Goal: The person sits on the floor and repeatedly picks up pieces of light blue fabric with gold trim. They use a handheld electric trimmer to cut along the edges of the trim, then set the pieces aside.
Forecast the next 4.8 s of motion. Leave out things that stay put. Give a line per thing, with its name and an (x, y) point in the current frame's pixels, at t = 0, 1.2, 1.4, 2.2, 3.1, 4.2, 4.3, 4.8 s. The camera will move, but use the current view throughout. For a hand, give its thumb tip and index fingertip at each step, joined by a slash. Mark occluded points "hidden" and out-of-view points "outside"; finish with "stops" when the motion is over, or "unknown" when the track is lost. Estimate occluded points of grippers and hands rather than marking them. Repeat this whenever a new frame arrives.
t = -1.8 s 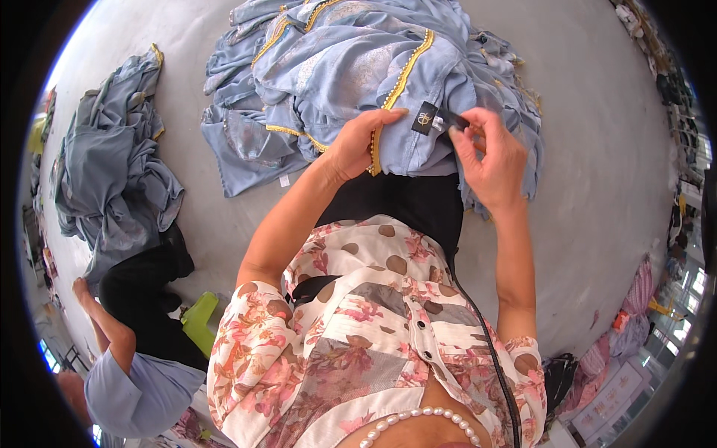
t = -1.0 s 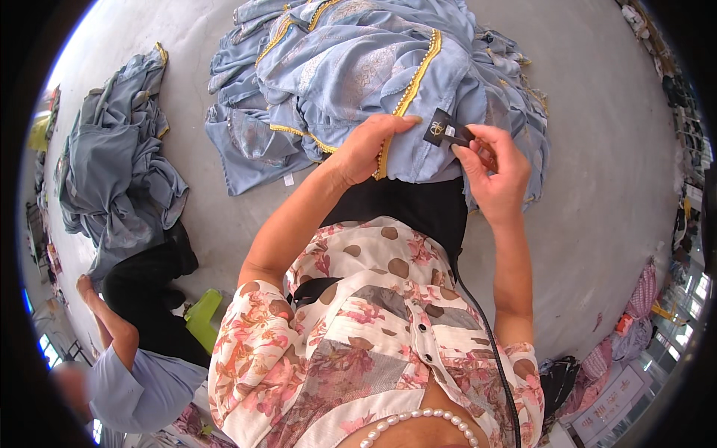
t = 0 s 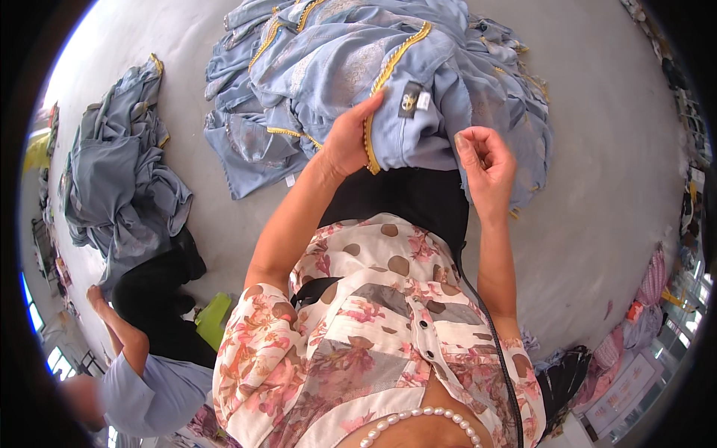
black thread snips: (470, 151) (387, 200) (377, 206) (496, 181) (491, 211) (519, 167) (518, 166) (493, 170)
light blue garment with gold trim: (375, 95) (373, 115) (391, 112) (419, 132) (407, 116) (409, 115) (409, 115) (406, 110)
left hand: (376, 92)/(406, 94) (173, 107)/(183, 107) (253, 80)/(245, 70) (432, 122)/(435, 103) (409, 119)/(413, 109) (454, 146)/(439, 132) (452, 144)/(438, 130) (448, 140)/(436, 127)
right hand: (456, 139)/(462, 138) (360, 200)/(361, 188) (381, 202)/(384, 187) (474, 174)/(473, 167) (470, 194)/(475, 193) (498, 147)/(486, 156) (500, 147)/(488, 153) (486, 165)/(489, 163)

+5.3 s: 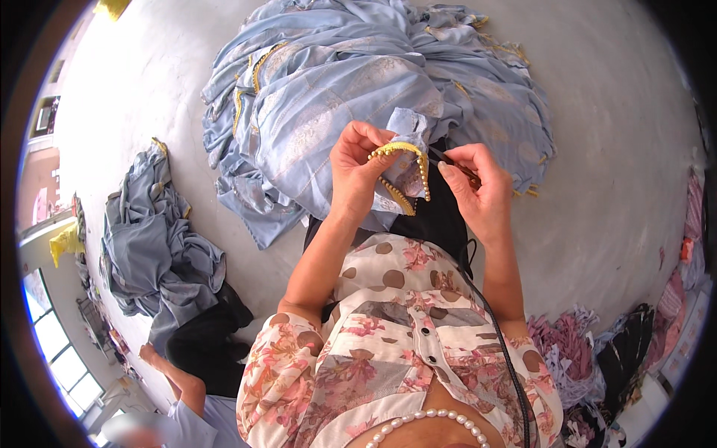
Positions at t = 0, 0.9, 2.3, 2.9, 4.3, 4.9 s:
black thread snips: (455, 166) (524, 133) (427, 160) (475, 139) (462, 159) (441, 154)
left hand: (397, 151)/(378, 143) (228, 128)/(218, 123) (374, 130)/(382, 117) (397, 154)/(400, 145) (394, 150)/(407, 144) (389, 145)/(404, 140)
right hand: (442, 165)/(452, 158) (514, 119)/(508, 120) (413, 160)/(422, 149) (437, 133)/(438, 134) (427, 149)/(434, 146) (426, 153)/(439, 144)

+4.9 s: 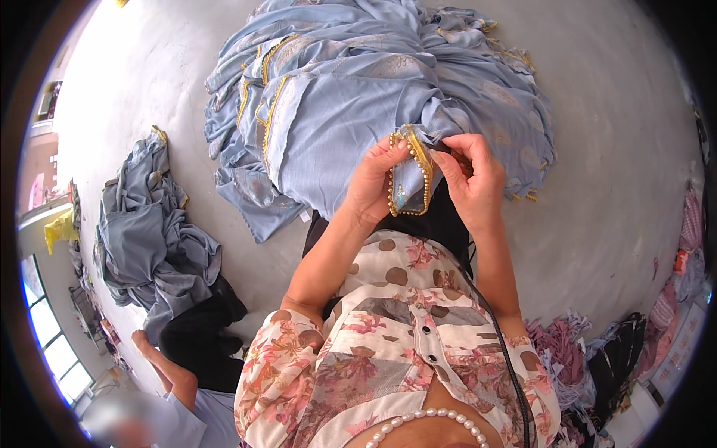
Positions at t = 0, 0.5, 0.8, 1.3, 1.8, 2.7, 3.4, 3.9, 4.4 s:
black thread snips: (450, 153) (450, 155) (450, 153) (506, 165) (529, 171) (535, 181) (478, 169) (403, 157) (436, 128)
light blue garment with gold trim: (347, 132) (349, 133) (350, 133) (360, 128) (328, 110) (351, 56) hidden hidden hidden
light blue garment with gold trim: hidden hidden hidden hidden (483, 126) (484, 118) (371, 141) (354, 152) (348, 154)
left hand: (400, 141)/(414, 137) (398, 140)/(412, 133) (406, 146)/(420, 139) (297, 116)/(316, 107) (231, 97)/(221, 94) (309, 74)/(316, 58) (304, 142)/(304, 127) (347, 204)/(340, 196) (306, 183)/(300, 176)
right hand: (436, 152)/(449, 143) (434, 164)/(456, 148) (441, 154)/(457, 147) (522, 143)/(519, 143) (529, 165)/(520, 167) (532, 170)/(528, 179) (432, 226)/(425, 221) (404, 155)/(403, 139) (421, 133)/(423, 127)

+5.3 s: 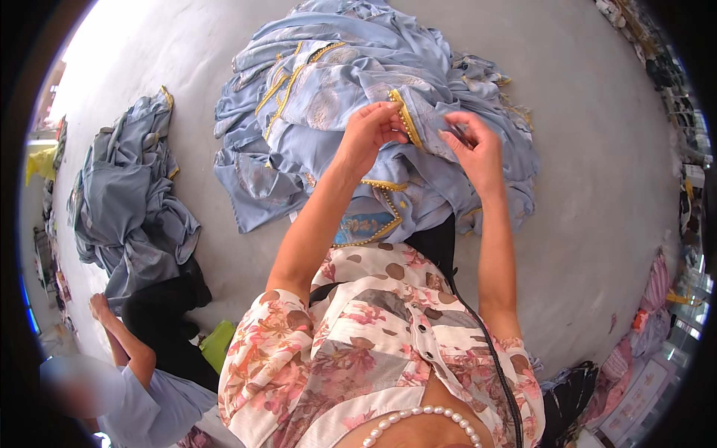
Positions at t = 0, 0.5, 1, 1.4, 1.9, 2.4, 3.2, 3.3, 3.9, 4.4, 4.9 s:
black thread snips: (459, 134) (473, 133) (454, 134) (485, 135) (523, 150) (519, 87) (431, 138) (436, 138) (457, 136) (466, 139) (454, 148)
light blue garment with gold trim: (381, 140) (387, 140) (388, 140) (386, 144) (409, 137) (396, 124) (371, 150) (371, 150) (381, 146) stops
left hand: (392, 102)/(397, 113) (399, 112)/(412, 118) (405, 115)/(413, 122) (406, 114)/(412, 121) (414, 134)/(413, 123) (434, 142)/(430, 129) (405, 149)/(401, 120) (403, 147)/(398, 122) (420, 145)/(412, 138) (421, 148)/(418, 133) (424, 153)/(426, 136)
right hand: (440, 136)/(447, 123) (450, 125)/(459, 116) (445, 139)/(459, 131) (470, 134)/(480, 126) (518, 130)/(514, 134) (506, 69)/(500, 66) (415, 140)/(414, 132) (415, 139)/(416, 132) (423, 131)/(431, 129) (448, 138)/(459, 131) (442, 145)/(452, 144)

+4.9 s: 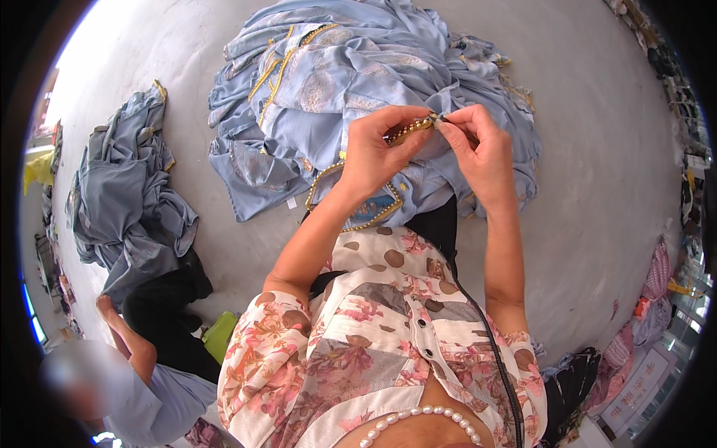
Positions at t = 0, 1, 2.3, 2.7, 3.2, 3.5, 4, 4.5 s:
black thread snips: (455, 127) (509, 129) (413, 224) (478, 182) (507, 173) (485, 159) (461, 145) hidden
light blue garment with gold trim: (381, 129) (365, 128) (389, 137) (404, 126) (428, 102) (351, 137) (373, 133) (403, 132)
left hand: (422, 132)/(424, 114) (275, 41)/(273, 31) (386, 181)/(388, 170) (331, 105)/(332, 86) (274, 27)/(279, 17) (249, 122)/(242, 116) (430, 131)/(435, 115) (459, 156)/(464, 153)
right hand: (441, 124)/(453, 123) (507, 125)/(507, 125) (404, 220)/(409, 210) (469, 173)/(472, 170) (500, 162)/(508, 151) (384, 214)/(382, 205) (451, 140)/(449, 141) (487, 181)/(492, 177)

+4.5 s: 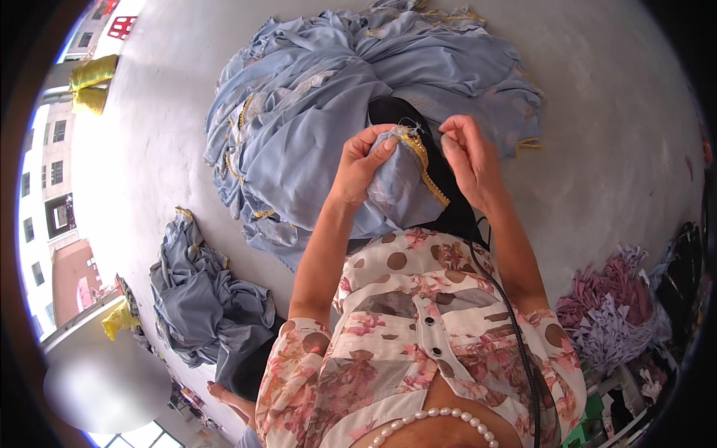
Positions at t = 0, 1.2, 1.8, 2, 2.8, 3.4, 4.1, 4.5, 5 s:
black thread snips: hidden (441, 154) (440, 160) (439, 159) (456, 154) (441, 172) (435, 173) (456, 166) (434, 175)
light blue garment with gold trim: (330, 157) (334, 156) (335, 149) (335, 148) (335, 150) (338, 150) (342, 145) (335, 148) (335, 151)
left hand: (394, 139)/(402, 130) (400, 153)/(412, 144) (397, 156)/(409, 145) (393, 156)/(407, 145) (398, 174)/(415, 159) (401, 181)/(416, 156) (405, 191)/(418, 147) (396, 183)/(402, 166) (401, 189)/(410, 175)
right hand: (438, 141)/(445, 132) (437, 159)/(440, 154) (431, 166)/(435, 160) (432, 166)/(436, 160) (447, 157)/(449, 155) (427, 173)/(429, 173) (424, 187)/(412, 168) (433, 167)/(438, 164) (434, 175)/(434, 175)

